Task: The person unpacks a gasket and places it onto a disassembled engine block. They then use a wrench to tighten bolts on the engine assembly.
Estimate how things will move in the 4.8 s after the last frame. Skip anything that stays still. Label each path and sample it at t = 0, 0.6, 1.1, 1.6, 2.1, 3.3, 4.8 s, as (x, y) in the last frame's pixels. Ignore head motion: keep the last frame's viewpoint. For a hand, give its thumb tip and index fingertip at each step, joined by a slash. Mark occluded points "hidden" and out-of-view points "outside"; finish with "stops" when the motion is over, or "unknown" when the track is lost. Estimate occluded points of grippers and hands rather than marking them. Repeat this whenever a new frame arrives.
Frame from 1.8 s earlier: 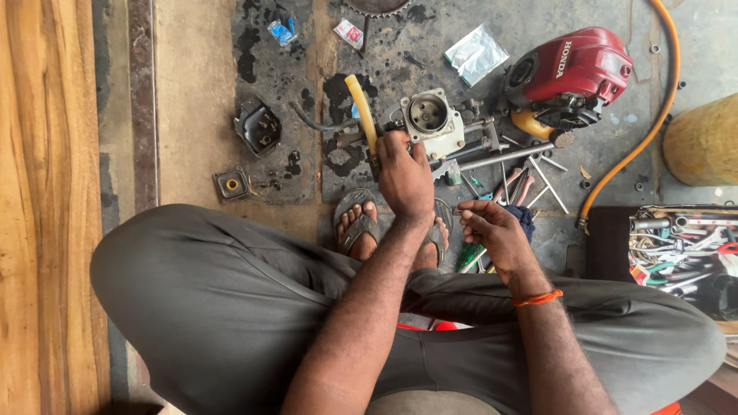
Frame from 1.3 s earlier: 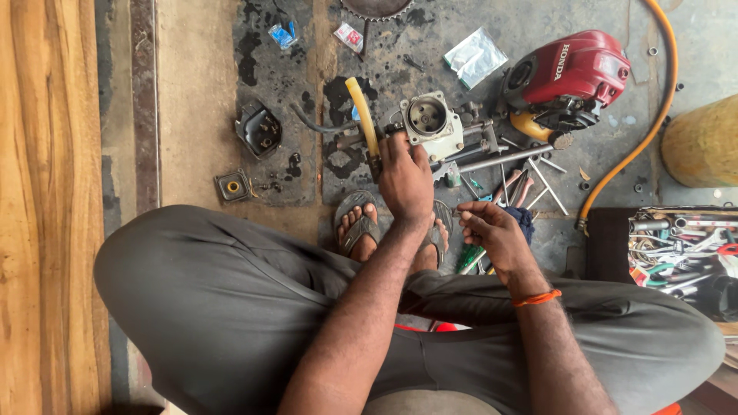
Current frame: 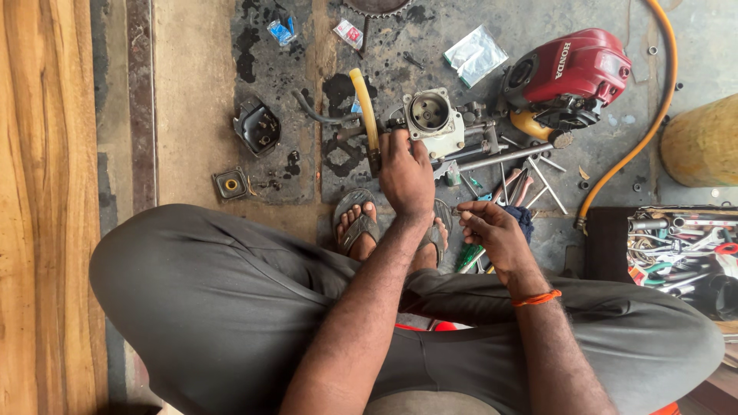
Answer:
small metal bolt: (457, 211) (456, 211) (455, 211) (482, 147) (450, 110) hidden hidden
left hand: (418, 140)/(408, 139) (418, 139)/(407, 135) (420, 142)/(404, 138) (415, 138)/(403, 130) (415, 139)/(397, 125) stops
right hand: (466, 214)/(459, 210) (465, 215)/(459, 209) (463, 215)/(460, 210) (483, 156)/(487, 158) (455, 117)/(453, 107) (444, 106)/(461, 112) (435, 105)/(444, 102)

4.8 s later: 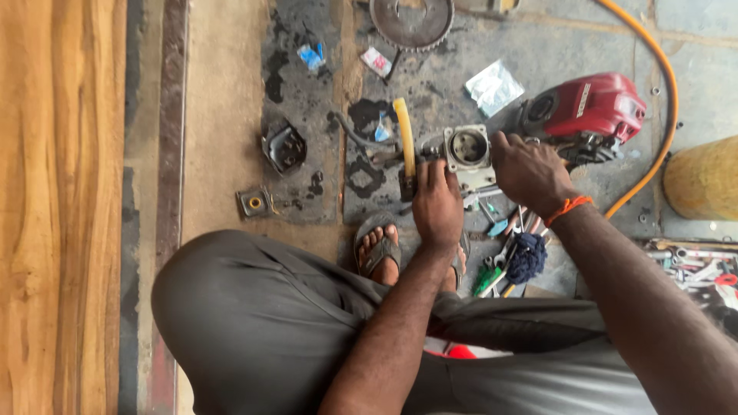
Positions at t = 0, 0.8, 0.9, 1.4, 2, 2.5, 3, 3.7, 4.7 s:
grey metal pump assembly with yellow hose: (465, 161) (467, 162) (465, 162) (469, 162) (470, 162) (492, 177) (500, 184) (487, 187) (468, 175)
left hand: (454, 173)/(444, 164) (455, 172)/(445, 165) (454, 171)/(445, 164) (466, 176)/(446, 168) (475, 193)/(468, 193) (523, 177)/(467, 141) (490, 193)/(508, 133) (473, 228)/(434, 159) (466, 221)/(417, 160)
right hand: (488, 146)/(494, 143) (495, 149)/(502, 145) (497, 153)/(499, 145) (499, 155)/(512, 159) (496, 178)/(503, 183) (559, 220)/(557, 238) (577, 247)/(571, 232) (543, 232)/(534, 228) (479, 187)/(488, 189)

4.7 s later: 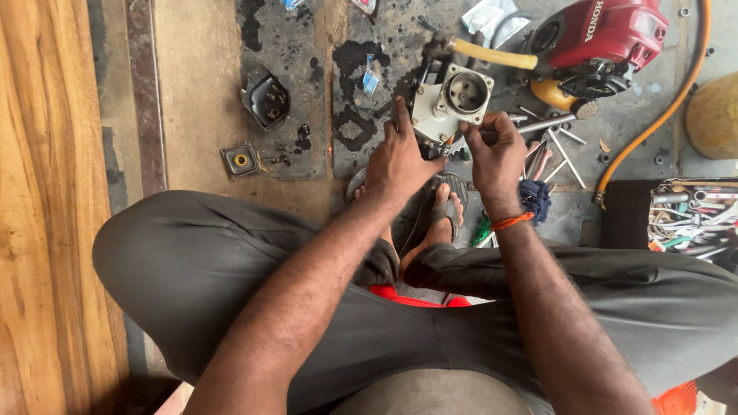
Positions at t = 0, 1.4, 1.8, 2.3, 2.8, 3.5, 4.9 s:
grey metal pump assembly with yellow hose: (447, 104) (454, 100) (454, 99) (454, 98) (455, 98) (454, 99) (435, 75)
left hand: (449, 159)/(392, 92) (466, 163)/(401, 110) (468, 162)/(402, 106) (468, 162)/(402, 107) (468, 163)/(403, 107) (467, 161)/(401, 108) (444, 128)/(406, 109)
right hand: (460, 117)/(470, 119) (466, 109)/(482, 104) (464, 113)/(482, 98) (467, 108)/(480, 102) (467, 114)/(483, 107) (468, 108)/(481, 105) (473, 101)/(473, 91)

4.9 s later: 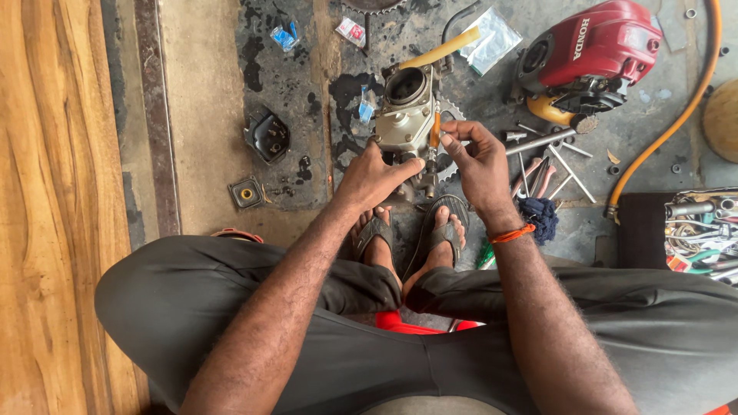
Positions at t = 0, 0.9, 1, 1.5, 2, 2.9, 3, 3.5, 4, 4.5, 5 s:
grey metal pump assembly with yellow hose: (406, 115) (441, 131) (444, 133) (455, 141) (452, 143) (446, 138) (445, 136) (458, 139) (476, 141) (439, 118) (430, 120)
left hand: (417, 166)/(385, 146) (440, 192)/(387, 131) (440, 195)/(396, 127) (441, 195)/(409, 130) (442, 193)/(412, 142) (434, 189)/(401, 141) (435, 186)/(398, 139) (408, 167)/(398, 138) (440, 190)/(408, 130) (433, 179)/(388, 109) (421, 176)/(377, 118)
right hand: (442, 139)/(443, 129) (483, 131)/(473, 142) (483, 142)/(474, 147) (486, 159)/(478, 148) (489, 165)/(484, 157) (480, 162)/(471, 143) (481, 160)/(470, 140) (499, 176)/(490, 139) (515, 187)/(518, 150) (466, 116)/(469, 109) (452, 151)/(457, 140)

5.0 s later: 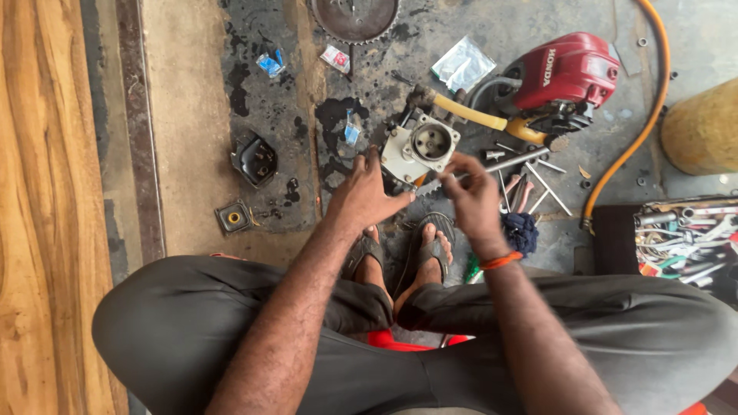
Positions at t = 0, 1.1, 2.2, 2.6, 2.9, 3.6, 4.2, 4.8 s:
grey metal pump assembly with yellow hose: (417, 146) (421, 153) (436, 157) (444, 155) (439, 156) (410, 149) stops
left hand: (411, 199)/(366, 144) (419, 209)/(365, 163) (456, 180)/(386, 129) (453, 181)/(434, 115) (447, 187)/(430, 125) (348, 207)/(310, 169) (359, 211)/(325, 173) (362, 205)/(328, 168)
right hand: (439, 175)/(443, 164) (434, 173)/(449, 172) (468, 170)/(466, 177) (484, 207)/(478, 194) (465, 189)/(458, 175) (446, 168)/(444, 162) (429, 169)/(443, 160) (437, 168)/(442, 157)

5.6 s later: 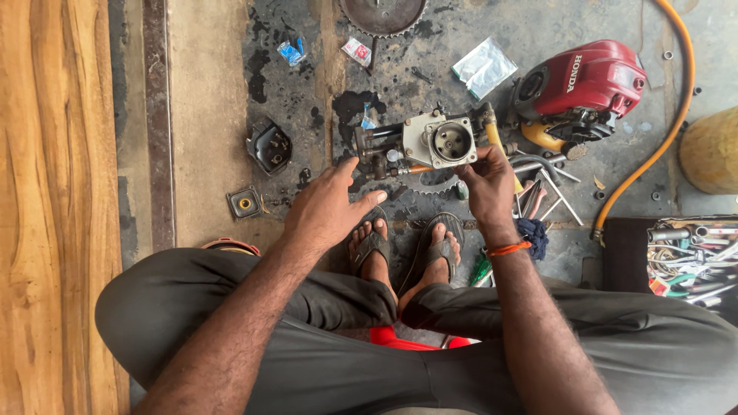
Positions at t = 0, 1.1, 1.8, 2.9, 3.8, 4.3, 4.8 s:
left hand: (382, 196)/(349, 159) (379, 196)/(346, 161) (377, 198)/(344, 163) (379, 199)/(347, 164) (382, 201)/(350, 165) (396, 207)/(362, 165) (250, 213)/(169, 144)
right hand: (456, 162)/(464, 154) (456, 165)/(463, 155) (455, 167)/(462, 155) (456, 164)/(461, 156) (460, 161)/(464, 158) (459, 218)/(459, 208) (494, 245)/(499, 242)

